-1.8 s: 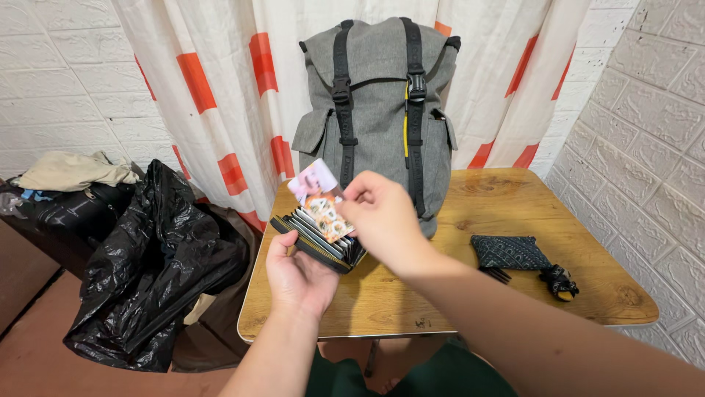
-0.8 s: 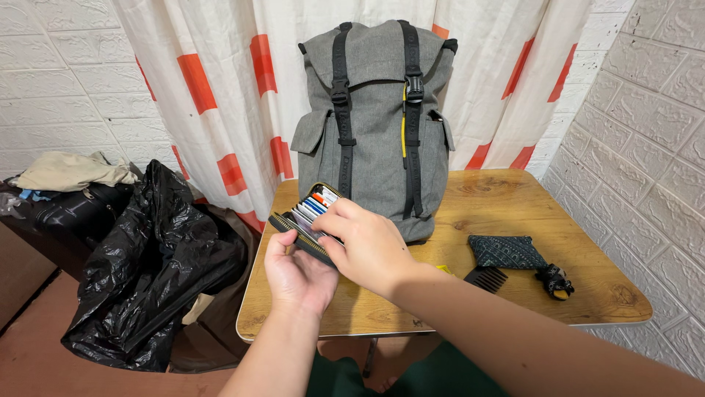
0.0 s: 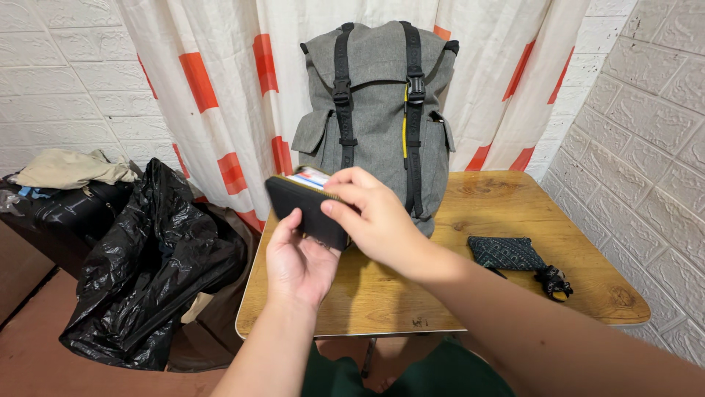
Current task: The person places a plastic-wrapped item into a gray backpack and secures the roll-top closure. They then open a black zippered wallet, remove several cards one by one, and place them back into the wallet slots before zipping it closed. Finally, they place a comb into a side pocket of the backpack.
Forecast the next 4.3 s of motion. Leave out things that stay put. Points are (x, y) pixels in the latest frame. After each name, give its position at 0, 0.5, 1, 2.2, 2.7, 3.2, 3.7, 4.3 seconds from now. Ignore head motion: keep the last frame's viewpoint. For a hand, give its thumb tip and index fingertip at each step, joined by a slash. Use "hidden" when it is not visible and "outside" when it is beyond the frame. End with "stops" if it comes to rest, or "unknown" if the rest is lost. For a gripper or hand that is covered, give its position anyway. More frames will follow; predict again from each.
black zippered wallet: (307, 208) (292, 205) (337, 231) (354, 234) (352, 234) (342, 218) (339, 211) (339, 211)
left hand: (295, 210)/(312, 196) (272, 198)/(291, 188) (321, 208)/(346, 219) (334, 209)/(370, 220) (332, 212)/(355, 215) (313, 202)/(339, 197) (304, 200)/(331, 189) (306, 203)/(333, 187)
right hand: (328, 209)/(325, 197) (342, 215)/(343, 211) (349, 182)/(336, 206) (374, 178)/(371, 183) (374, 158)/(377, 170) (366, 180)/(371, 193) (368, 195)/(370, 203) (359, 232)/(358, 231)

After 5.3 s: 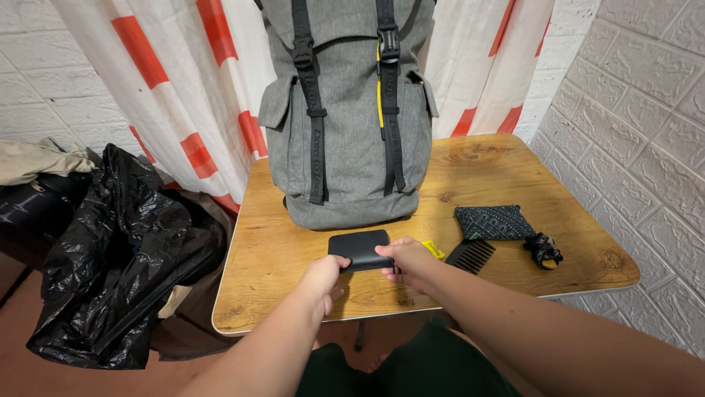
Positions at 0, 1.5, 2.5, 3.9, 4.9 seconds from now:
black wide-tooth comb: (470, 257) (461, 257) (440, 109) (278, 53) (243, 45)
left hand: (347, 258)/(341, 263) (360, 244)/(356, 247) (420, 115)/(412, 120) (247, 48)/(238, 47) (260, 107)/(275, 88)
right hand: (378, 248)/(388, 248) (460, 277)/(480, 234) (449, 93)/(446, 95) (308, 46)/(318, 50) (275, 36)/(281, 22)

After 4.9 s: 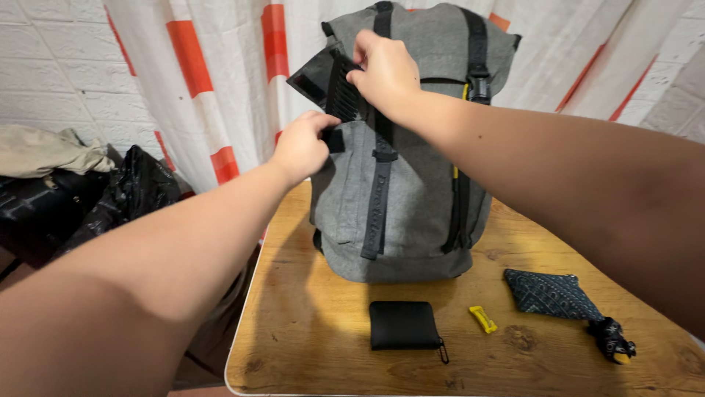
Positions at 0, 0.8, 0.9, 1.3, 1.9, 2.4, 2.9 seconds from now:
black wide-tooth comb: (343, 90) (348, 111) (348, 112) hidden hidden hidden hidden
dark patterned pouch: (550, 294) (550, 294) (550, 294) (550, 294) (550, 294) (528, 294) (527, 290)
left hand: (318, 143)/(337, 125) (317, 144)/(333, 137) (317, 145)/(333, 138) (318, 143)/(334, 132) (321, 117)/(325, 89) (345, 193)/(348, 187) (360, 233)/(365, 234)
right hand: (351, 75)/(362, 63) (355, 102)/(355, 97) (355, 106)/(357, 104) (371, 120)/(357, 127) (499, 166)/(498, 172) (542, 299)/(562, 279) (544, 271)/(543, 265)

